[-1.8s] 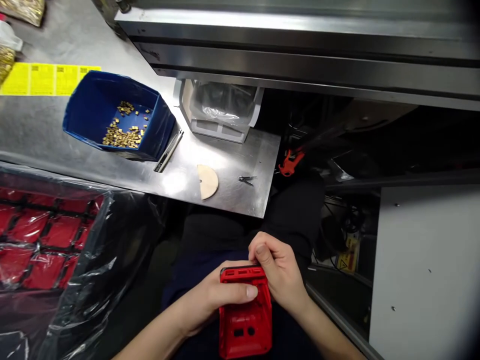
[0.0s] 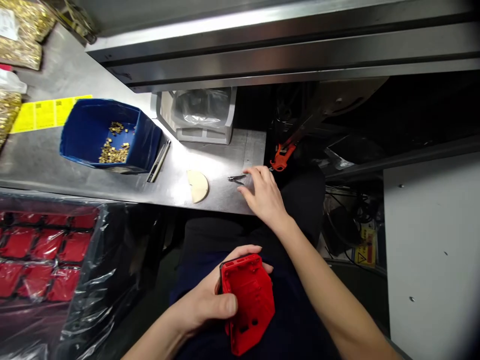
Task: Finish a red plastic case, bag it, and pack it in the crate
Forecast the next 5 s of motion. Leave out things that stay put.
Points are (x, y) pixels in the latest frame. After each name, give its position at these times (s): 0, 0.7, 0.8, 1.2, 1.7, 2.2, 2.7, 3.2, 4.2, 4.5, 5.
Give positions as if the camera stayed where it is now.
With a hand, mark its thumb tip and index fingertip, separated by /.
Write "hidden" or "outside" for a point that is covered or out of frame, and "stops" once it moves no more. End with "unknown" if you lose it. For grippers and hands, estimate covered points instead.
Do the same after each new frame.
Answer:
red plastic case with black trim: (248, 302) (239, 291) (239, 287) (246, 286) (256, 289) (254, 287) (254, 292) (242, 264) (243, 271) (243, 271) (240, 274)
metal nail clipper: (238, 179) (255, 243) (248, 264) (247, 269) (252, 264) (249, 264) (250, 260) (243, 278) (246, 274) (242, 276) (244, 272)
left hand: (233, 302)/(257, 250) (228, 297)/(248, 246) (235, 296)/(252, 246) (252, 299)/(260, 246) (252, 282)/(265, 246) (249, 281)/(262, 245) (247, 285)/(266, 248) (246, 309)/(248, 238) (248, 305)/(248, 238) (250, 309)/(247, 239) (246, 307)/(247, 239)
right hand: (245, 188)/(244, 176) (251, 246)/(249, 236) (249, 274)/(246, 262) (252, 278)/(245, 265) (264, 269)/(254, 261) (261, 272)/(251, 264) (264, 263)/(253, 256) (248, 286)/(242, 277) (251, 283)/(244, 274) (246, 285)/(240, 276) (248, 279)/(242, 270)

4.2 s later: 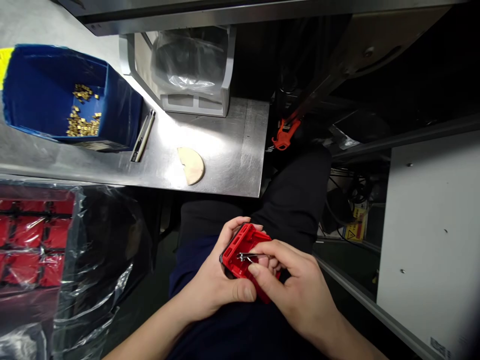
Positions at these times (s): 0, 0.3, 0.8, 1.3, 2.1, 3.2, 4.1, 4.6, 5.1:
red plastic case with black trim: (247, 258) (246, 257) (243, 260) (240, 255) (239, 252) (247, 259) (242, 251) (255, 245) (253, 248)
metal nail clipper: (248, 258) (243, 261) (245, 257) (249, 259) (244, 259) (281, 219) (238, 147) stops
left hand: (255, 295)/(249, 221) (257, 299)/(249, 223) (252, 298)/(248, 223) (248, 276)/(246, 221) (252, 285)/(246, 222) (250, 271)/(246, 221) (251, 228)/(245, 224) (246, 227)/(249, 211) (248, 222)/(262, 228)
right hand: (254, 268)/(247, 259) (249, 271)/(242, 261) (251, 265)/(245, 256) (250, 268)/(240, 256) (244, 265)/(239, 266) (277, 223)/(276, 221) (255, 287)/(252, 277) (256, 265)/(255, 272) (249, 252)/(245, 257)

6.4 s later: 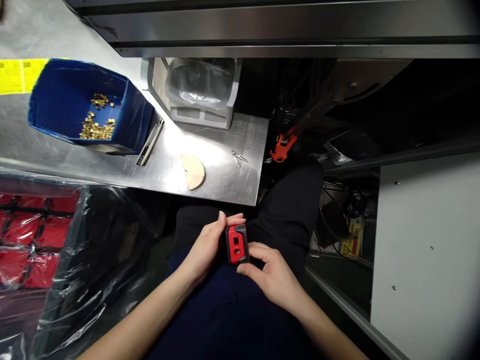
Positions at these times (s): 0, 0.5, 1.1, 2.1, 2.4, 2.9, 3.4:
red plastic case with black trim: (237, 243) (243, 238) (243, 239) (244, 231) (245, 227) (218, 237) (215, 270)
left hand: (227, 215)/(245, 221) (240, 246)/(243, 214) (234, 223)/(245, 214) (237, 236)/(232, 202) (224, 234)/(227, 204) (222, 224)/(219, 210) (187, 254)/(225, 225)
right hand: (237, 266)/(236, 263) (242, 258)/(242, 266) (244, 241)/(238, 248) unknown

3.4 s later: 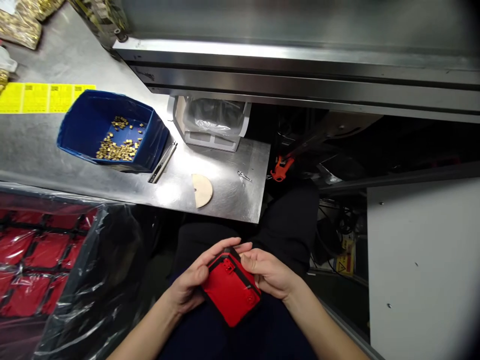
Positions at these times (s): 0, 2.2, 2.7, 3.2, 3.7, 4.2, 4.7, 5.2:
red plastic case with black trim: (231, 287) (251, 303) (254, 306) (229, 273) (249, 233) (223, 254) (222, 269) (236, 267)
beige half-round sponge: (203, 190) (203, 190) (203, 190) (203, 190) (203, 190) (205, 193) (213, 192) (281, 238)
left hand: (208, 271)/(238, 242) (229, 300)/(256, 255) (231, 303)/(259, 257) (208, 240)/(244, 236) (234, 209)/(253, 208) (203, 223)/(228, 225) (202, 238)/(224, 235) (233, 255)/(234, 230)

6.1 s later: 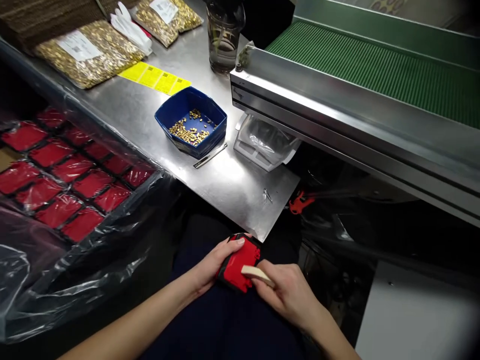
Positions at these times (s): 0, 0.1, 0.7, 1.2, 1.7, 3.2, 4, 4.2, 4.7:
red plastic case with black trim: (240, 264) (239, 263) (237, 264) (238, 263) (236, 261) (213, 241) (205, 243) (208, 242) (210, 244)
beige half-round sponge: (257, 274) (254, 259) (254, 260) (251, 263) (249, 256) (244, 186) stops
orange air blow gun: (301, 204) (301, 204) (301, 204) (301, 204) (301, 204) (301, 204) (279, 258) (251, 257) (253, 252)
left hand: (244, 239)/(252, 238) (244, 239)/(252, 239) (243, 239)/(250, 238) (241, 238)/(248, 235) (240, 236)/(247, 232) (208, 221)/(224, 223) (204, 226)/(209, 217) (209, 228)/(212, 217) (217, 243)/(217, 220)
right hand: (256, 274)/(261, 280) (256, 272)/(259, 277) (256, 274)/(261, 279) (256, 273)/(261, 279) (252, 267)/(259, 273) (277, 191)/(274, 187) (292, 263)/(284, 256) (268, 266)/(265, 260) (266, 262)/(267, 260)

